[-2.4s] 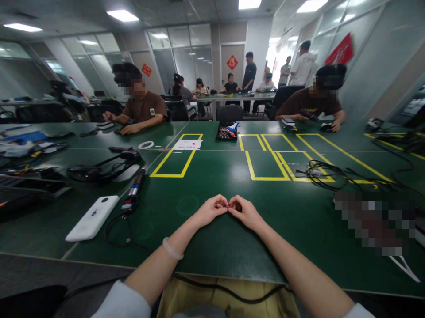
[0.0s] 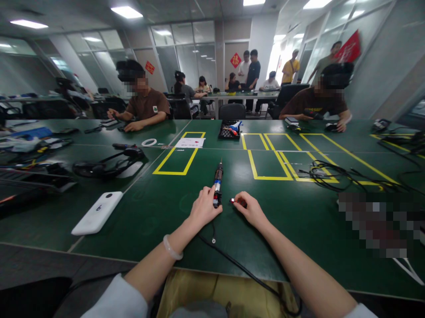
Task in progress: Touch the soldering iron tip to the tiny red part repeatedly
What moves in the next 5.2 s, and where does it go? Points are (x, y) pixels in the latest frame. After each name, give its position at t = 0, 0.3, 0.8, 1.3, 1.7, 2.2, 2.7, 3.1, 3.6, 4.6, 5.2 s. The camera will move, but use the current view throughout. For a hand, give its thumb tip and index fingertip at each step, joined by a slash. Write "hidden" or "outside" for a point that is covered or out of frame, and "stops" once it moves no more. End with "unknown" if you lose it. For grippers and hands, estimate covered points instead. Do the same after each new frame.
black corded soldering iron with blue label: (217, 185) (230, 187) (231, 186) (219, 185) (170, 185) (137, 187) stops
left hand: (220, 206)/(217, 188) (231, 209)/(229, 190) (233, 206)/(229, 188) (219, 203)/(214, 186) (170, 200)/(163, 188) (136, 202)/(128, 195) (194, 190)/(196, 191) (234, 202)/(236, 195) (231, 199)/(231, 204) (232, 207)/(230, 204) (206, 196)/(208, 188)

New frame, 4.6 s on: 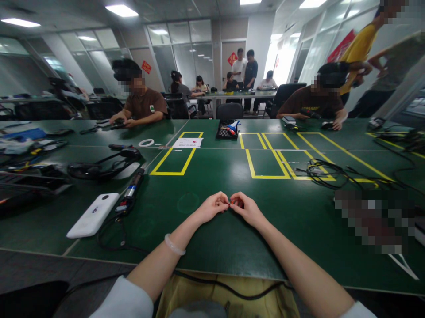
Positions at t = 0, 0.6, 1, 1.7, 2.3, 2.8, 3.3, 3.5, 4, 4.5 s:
black corded soldering iron with blue label: (131, 190) (131, 190) (131, 189) (162, 186) (229, 185) (229, 185) (213, 186) (188, 186) (140, 188) (138, 188)
left hand: (230, 207)/(228, 204) (203, 196)/(206, 188) (136, 202)/(126, 198) (169, 203)/(161, 196) (232, 206)/(227, 192) (233, 204)/(226, 188) (214, 203)/(209, 188) (189, 201)/(184, 187) (142, 201)/(133, 192) (139, 199)/(133, 202)

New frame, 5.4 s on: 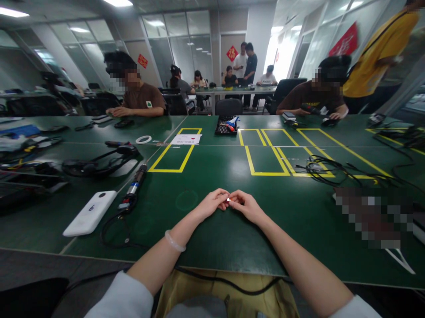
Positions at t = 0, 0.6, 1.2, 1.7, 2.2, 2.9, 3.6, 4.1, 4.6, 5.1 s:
black corded soldering iron with blue label: (133, 187) (133, 187) (133, 187) (133, 187) (162, 185) (199, 182) (225, 183) (224, 182) (170, 186) (130, 189)
left hand: (230, 195)/(230, 197) (231, 202)/(228, 199) (230, 204)/(227, 199) (176, 194)/(174, 184) unknown

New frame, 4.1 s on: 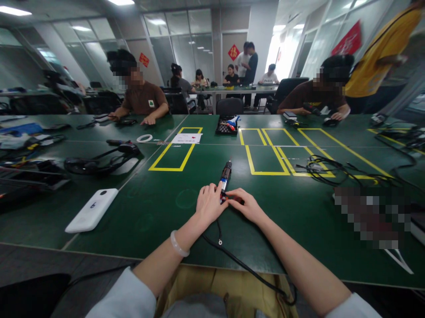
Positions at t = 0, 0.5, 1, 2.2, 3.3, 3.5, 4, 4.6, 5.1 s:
black corded soldering iron with blue label: (224, 181) (170, 185) (130, 187) (126, 188) (126, 188) (126, 188) (125, 188) (173, 185) (225, 182)
left hand: (227, 201)/(222, 183) (172, 200)/(166, 186) (127, 201)/(122, 190) (218, 188)/(222, 183) (232, 202)/(230, 196) (210, 198)/(210, 187) (122, 206)/(115, 194) (179, 203)/(173, 191) (226, 204)/(224, 186)

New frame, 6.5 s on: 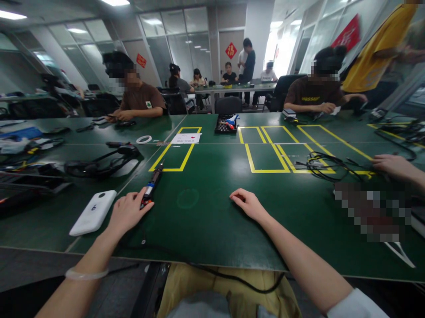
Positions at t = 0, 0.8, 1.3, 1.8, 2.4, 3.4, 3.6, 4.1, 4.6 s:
black corded soldering iron with blue label: (151, 187) (138, 188) (127, 189) (127, 189) (127, 189) (130, 189) (140, 188) (204, 180) (228, 181)

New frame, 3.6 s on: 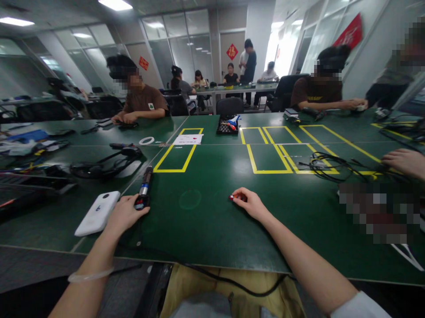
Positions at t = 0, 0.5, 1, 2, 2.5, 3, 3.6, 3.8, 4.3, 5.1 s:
black corded soldering iron with blue label: (144, 188) (207, 181) (231, 182) (169, 185) (128, 190) (128, 187) (125, 192) stops
left hand: (149, 206)/(140, 197) (210, 202)/(205, 186) (232, 204)/(229, 186) (169, 201)/(162, 189) (130, 204)/(120, 195) (132, 199)/(124, 201) (236, 198)/(235, 194) (232, 193)/(231, 196) (234, 200)/(231, 197) (181, 192)/(179, 184)

